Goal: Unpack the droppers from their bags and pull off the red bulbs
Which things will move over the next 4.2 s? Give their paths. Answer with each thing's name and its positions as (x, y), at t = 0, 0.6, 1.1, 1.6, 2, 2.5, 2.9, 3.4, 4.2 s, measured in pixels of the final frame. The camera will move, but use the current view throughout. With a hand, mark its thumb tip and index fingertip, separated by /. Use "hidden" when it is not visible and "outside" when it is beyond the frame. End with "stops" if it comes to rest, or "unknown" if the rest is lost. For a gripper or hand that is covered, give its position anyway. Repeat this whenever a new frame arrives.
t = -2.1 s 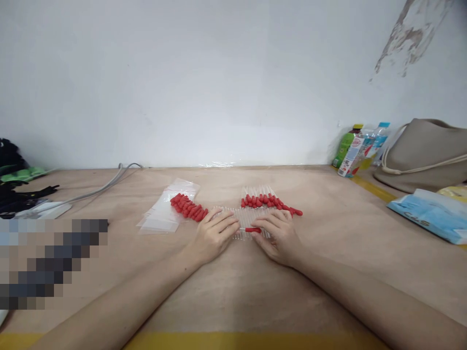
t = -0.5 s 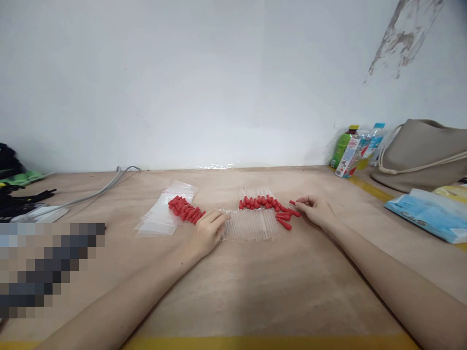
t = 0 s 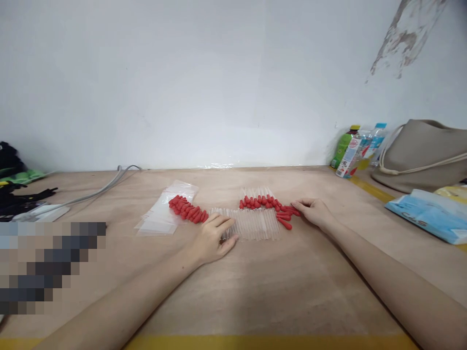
red rubber bulb: hidden (276, 203) (275, 202) (270, 206) (252, 231) (248, 236) (251, 239) (278, 211) (290, 199)
clear dropper tube: hidden hidden hidden (259, 201) (241, 230) (244, 237) (244, 240) (230, 222) (236, 216)
left hand: (235, 236)/(239, 222) (233, 237)/(234, 215) (233, 237)/(226, 205) (227, 226)/(227, 203) (234, 230)/(242, 225) (239, 238)/(245, 236) (237, 240)/(243, 240) (221, 226)/(227, 221) (235, 232)/(241, 223)
right hand: (292, 203)/(290, 206) (274, 197)/(280, 200) (274, 203)/(275, 202) (276, 209)/(273, 205) (263, 233)/(258, 232) (250, 241)/(246, 236) (254, 243)/(248, 238) (279, 218)/(274, 212) (294, 201)/(294, 199)

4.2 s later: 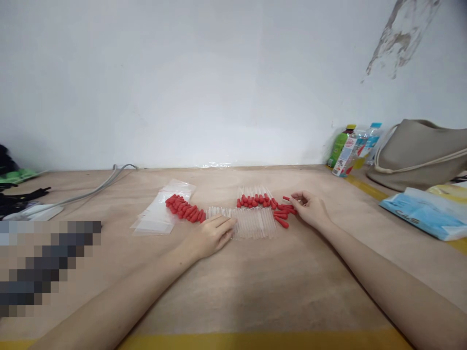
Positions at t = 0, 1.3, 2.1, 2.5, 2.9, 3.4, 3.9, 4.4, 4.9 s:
red rubber bulb: hidden (269, 201) (254, 231) (251, 234) (248, 237) (254, 238) (294, 194) (285, 203) (286, 204)
clear dropper tube: hidden (266, 192) (240, 229) (242, 234) (242, 237) (244, 237) (230, 204) (234, 211) hidden
left hand: (232, 231)/(238, 221) (229, 239)/(235, 224) (233, 229)/(240, 216) (239, 235)/(242, 232) (237, 238)/(241, 238) (234, 237)/(239, 236) (218, 217)/(229, 203) (228, 224)/(239, 212) (238, 239)/(241, 218)
right hand: (291, 199)/(291, 198) (265, 195)/(271, 201) (257, 231)/(262, 233) (247, 236)/(245, 228) (251, 240)/(247, 235) (260, 239)/(252, 233) (295, 197)/(295, 195) (290, 202)/(291, 203) (293, 197)/(293, 199)

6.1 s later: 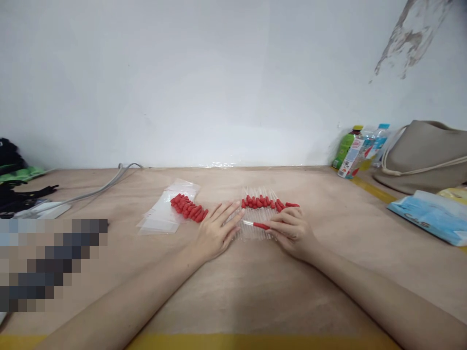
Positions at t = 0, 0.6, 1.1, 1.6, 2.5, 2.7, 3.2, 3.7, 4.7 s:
red rubber bulb: (261, 226) (257, 232) (253, 238) (255, 242) (281, 214) (292, 199) (289, 208) hidden hidden
clear dropper tube: (247, 223) (247, 235) (248, 239) (249, 241) (239, 225) (236, 208) (242, 212) hidden hidden
left hand: (237, 227)/(245, 213) (244, 237)/(248, 233) (243, 242)/(248, 241) (243, 244)/(247, 244) (231, 230)/(237, 227) (227, 219)/(236, 208) (232, 225)/(244, 214) (245, 240)/(245, 222) (237, 232)/(245, 221)
right hand: (271, 227)/(263, 222) (251, 239)/(249, 234) (255, 244)/(252, 239) (262, 244)/(252, 239) (287, 219)/(279, 212) (296, 203)/(290, 199) (290, 208)/(288, 211) (293, 195)/(292, 195) (281, 196)/(285, 201)

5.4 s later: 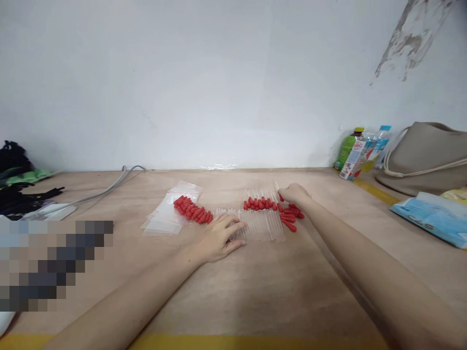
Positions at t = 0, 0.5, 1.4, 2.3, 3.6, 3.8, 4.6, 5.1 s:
red rubber bulb: (281, 197) (280, 208) hidden (260, 241) (294, 205) (295, 206) hidden hidden
clear dropper tube: (277, 187) (273, 199) (250, 235) (252, 240) (242, 220) hidden hidden hidden
red rubber bulb: hidden hidden hidden hidden hidden hidden (279, 203) (281, 190)
left hand: (244, 243)/(248, 226) (237, 233)/(238, 228) (246, 238)/(252, 233) (244, 242)/(251, 240) (245, 236)/(246, 219) (246, 238)/(246, 221) (248, 244)/(253, 229) (243, 235)/(244, 209)
right hand: (281, 195)/(283, 200) (280, 213)/(282, 215) (260, 239)/(255, 236) (271, 245)/(255, 241) (299, 203)/(300, 203) (300, 202)/(300, 205) (279, 204)/(282, 206) (281, 185)/(278, 188)

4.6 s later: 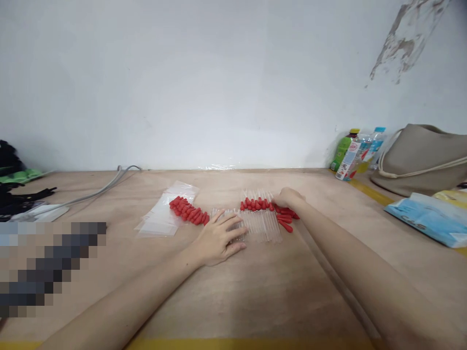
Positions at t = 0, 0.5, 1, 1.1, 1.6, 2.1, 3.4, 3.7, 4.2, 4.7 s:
red rubber bulb: (275, 203) (278, 190) hidden hidden hidden (259, 246) (291, 205) (292, 205) hidden hidden
clear dropper tube: hidden (274, 175) (249, 239) (249, 241) (248, 245) (248, 246) (253, 220) hidden hidden hidden
red rubber bulb: hidden hidden hidden hidden hidden hidden (270, 206) (270, 206) (269, 205) (261, 203)
left hand: (244, 246)/(249, 230) (239, 236)/(240, 210) (244, 243)/(251, 235) (245, 243)/(251, 238) (242, 246)/(250, 244) (240, 249)/(249, 247) (247, 229)/(257, 222) (250, 245)/(253, 224) (249, 245)/(250, 227) (246, 241)/(248, 226)
right hand: (275, 205)/(278, 206) (277, 186)/(274, 189) (257, 241)/(254, 239) (256, 242)/(253, 241) (259, 245)/(254, 243) (266, 247)/(255, 244) (296, 204)/(295, 202) (298, 202)/(296, 204) (267, 199)/(268, 201) (254, 206)/(258, 206)

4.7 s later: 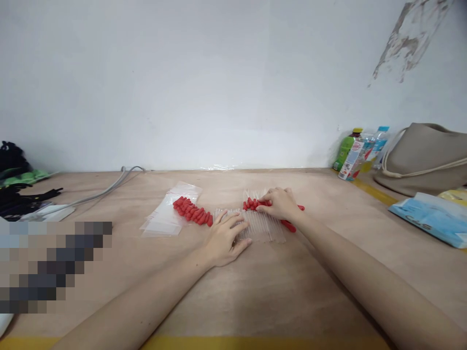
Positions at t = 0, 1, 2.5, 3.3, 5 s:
red rubber bulb: (264, 203) (265, 232) (281, 231) (296, 199) hidden
clear dropper tube: hidden (251, 232) (248, 235) (258, 217) hidden
left hand: (250, 241)/(251, 226) (247, 233)/(252, 231) (241, 241)/(248, 238) (255, 223)/(259, 227) (236, 223)/(235, 222)
right hand: (257, 206)/(261, 206) (266, 241)/(260, 226) (285, 237)/(274, 230) (300, 199)/(301, 199) (267, 186)/(269, 194)

